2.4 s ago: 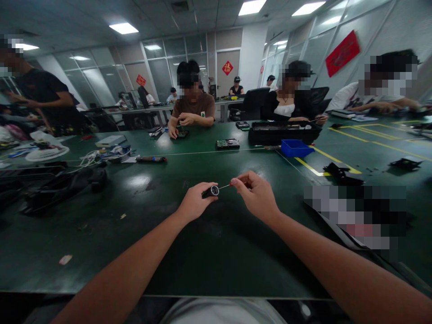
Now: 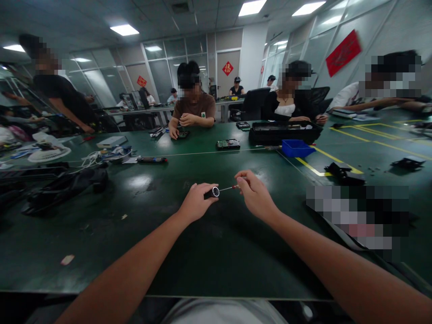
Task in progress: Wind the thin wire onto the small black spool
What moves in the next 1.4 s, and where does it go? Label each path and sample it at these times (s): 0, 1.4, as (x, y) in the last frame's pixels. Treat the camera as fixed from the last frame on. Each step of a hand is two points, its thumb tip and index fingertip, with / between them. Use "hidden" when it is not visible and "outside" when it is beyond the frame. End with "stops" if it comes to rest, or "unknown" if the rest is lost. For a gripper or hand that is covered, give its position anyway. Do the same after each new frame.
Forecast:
thin red-handled screwdriver: (232, 187) (238, 172)
black spool with silver rim: (213, 192) (224, 191)
left hand: (216, 197)/(219, 185) (233, 195)/(232, 191)
right hand: (238, 178)/(235, 180) (249, 170)/(245, 169)

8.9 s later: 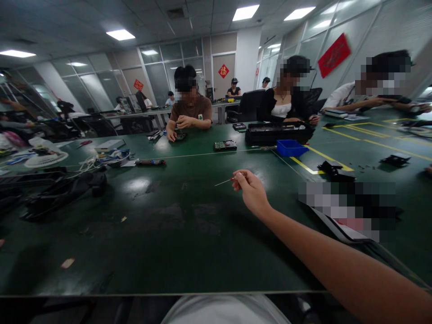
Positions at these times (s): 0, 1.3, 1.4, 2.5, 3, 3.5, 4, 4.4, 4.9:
thin red-handled screwdriver: (227, 181) (227, 182) (227, 182) (228, 194) (224, 184) (225, 185) stops
black spool with silver rim: hidden hidden (43, 207) (205, 189) (207, 190) stops
right hand: (238, 173)/(233, 176) (237, 174)/(232, 176) (237, 174)/(232, 176) (229, 180)/(231, 187) (231, 180)/(229, 179) (231, 180)/(230, 182) (234, 180)/(228, 180) (236, 173)/(234, 178) (235, 174)/(233, 179)

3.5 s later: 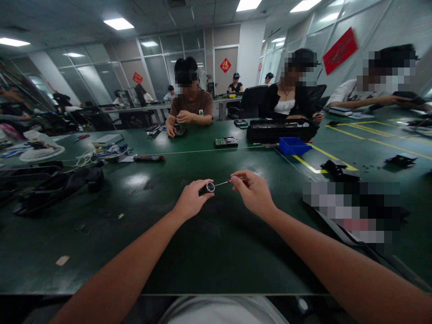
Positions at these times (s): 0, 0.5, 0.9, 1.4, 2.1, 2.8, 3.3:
thin red-handled screwdriver: (226, 183) (227, 185) (228, 181) (229, 183) (228, 182) (236, 169) (236, 171)
black spool with silver rim: (208, 187) (209, 189) (210, 188) (210, 189) (209, 188) (220, 192) hidden
left hand: (212, 194)/(214, 182) (213, 195)/(215, 183) (213, 194)/(216, 181) (213, 194)/(216, 182) (212, 194)/(214, 180) (230, 197)/(228, 196) (237, 198)/(233, 196)
right hand: (232, 177)/(231, 180) (235, 178)/(229, 178) (238, 170)/(235, 176) (237, 171)/(235, 176) (238, 172)/(235, 176) (248, 167)/(245, 166) (247, 168)/(244, 167)

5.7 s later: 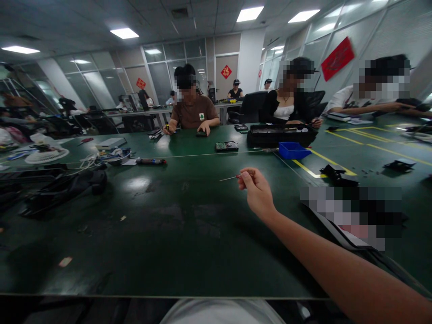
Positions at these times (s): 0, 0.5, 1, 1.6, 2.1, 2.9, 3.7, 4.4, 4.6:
thin red-handled screwdriver: (232, 177) (232, 178) (228, 186) (233, 197) (229, 188) stops
black spool with silver rim: hidden hidden hidden (200, 185) (211, 194) stops
right hand: (244, 172)/(240, 173) (243, 172)/(239, 173) (236, 176)/(234, 180) (233, 178)/(236, 188) (237, 177)/(234, 181) (232, 181)/(235, 187) (236, 182)/(230, 182) (241, 173)/(239, 179) (238, 175)/(235, 180)

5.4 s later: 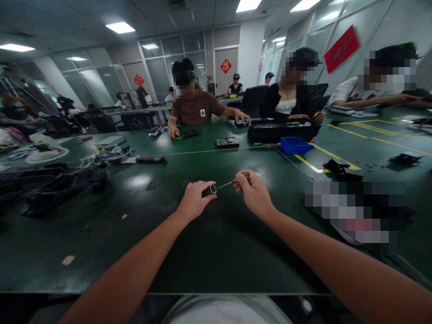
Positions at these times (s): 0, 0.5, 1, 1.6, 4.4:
black spool with silver rim: (211, 189) (211, 190) (202, 182) hidden hidden
left hand: (215, 195)/(216, 184) (215, 197)/(216, 185) (208, 186)/(206, 176) (218, 192)/(218, 188) unknown

